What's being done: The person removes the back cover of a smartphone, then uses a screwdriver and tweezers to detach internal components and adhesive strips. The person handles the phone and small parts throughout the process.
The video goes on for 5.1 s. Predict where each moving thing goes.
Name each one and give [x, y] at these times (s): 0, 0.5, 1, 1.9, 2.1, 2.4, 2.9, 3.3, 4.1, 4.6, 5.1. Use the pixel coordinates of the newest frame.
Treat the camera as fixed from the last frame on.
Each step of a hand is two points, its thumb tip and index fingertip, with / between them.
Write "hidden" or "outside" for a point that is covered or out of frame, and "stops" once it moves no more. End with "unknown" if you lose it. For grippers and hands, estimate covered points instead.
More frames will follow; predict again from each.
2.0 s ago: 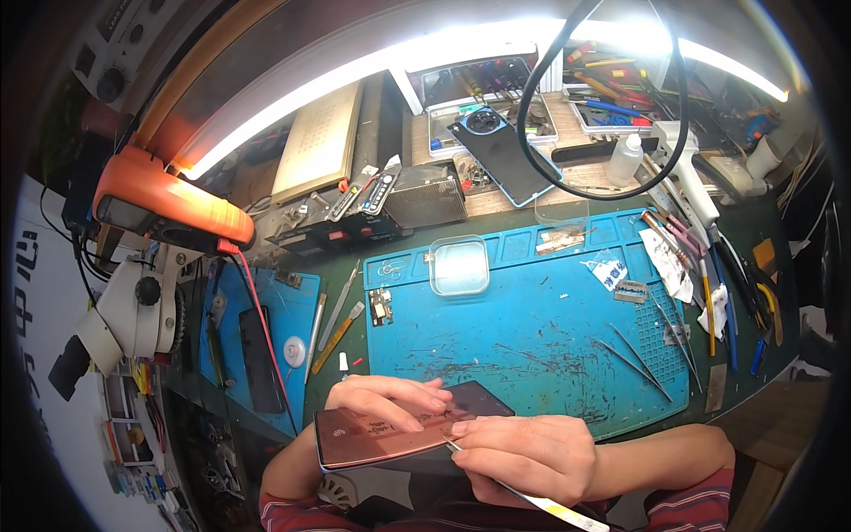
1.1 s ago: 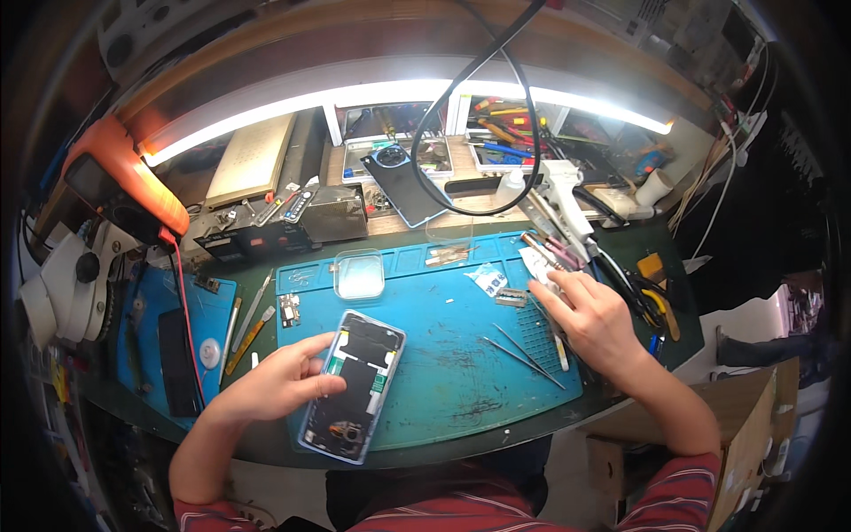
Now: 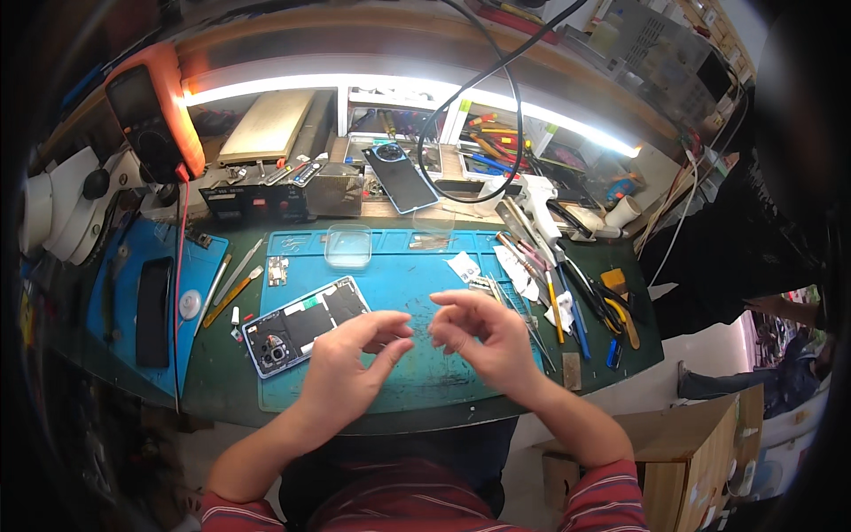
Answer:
tiny thin phone part: hidden [414, 356] [414, 359] [412, 373] [408, 377] [405, 372] [405, 370] [380, 343] [397, 327] [482, 255] [457, 262]
left hand: [405, 345]/[406, 319] [400, 353]/[408, 355] [401, 361]/[408, 358] [403, 381]/[401, 370] [394, 383]/[397, 377] [390, 380]/[391, 373] [390, 377]/[393, 367] [375, 345]/[371, 349] [391, 324]/[386, 327] [469, 252]/[472, 258] [448, 270]/[454, 270]
right hand: [435, 329]/[429, 298] [428, 366]/[425, 340] [423, 371]/[420, 343] [419, 377]/[411, 347] [418, 382]/[406, 349] [414, 377]/[400, 343] [412, 374]/[414, 317] [412, 385]/[415, 341] [417, 383]/[419, 327] [454, 308]/[497, 246] [446, 317]/[457, 261]

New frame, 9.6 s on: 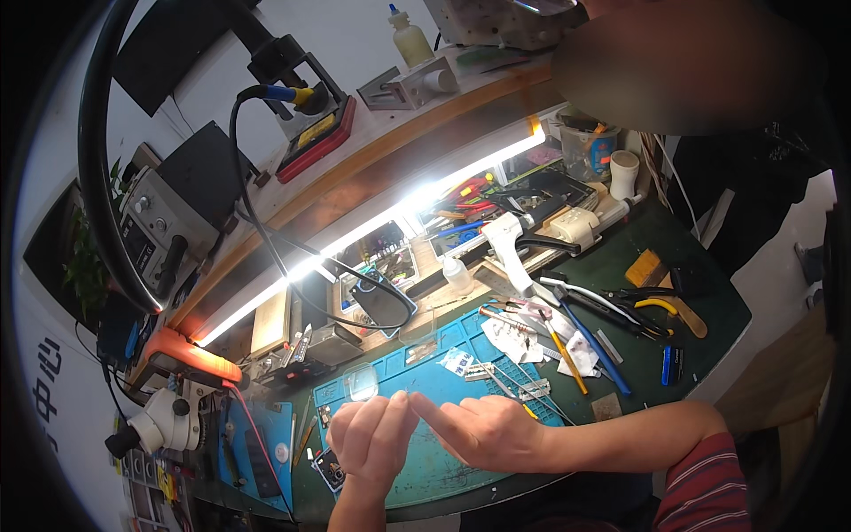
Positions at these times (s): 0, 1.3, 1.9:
left hand: [419, 399]/[400, 397] [421, 403]/[402, 403] [391, 390]/[390, 399]
right hand: [441, 427]/[414, 387] [433, 451]/[414, 393] [431, 457]/[420, 389]

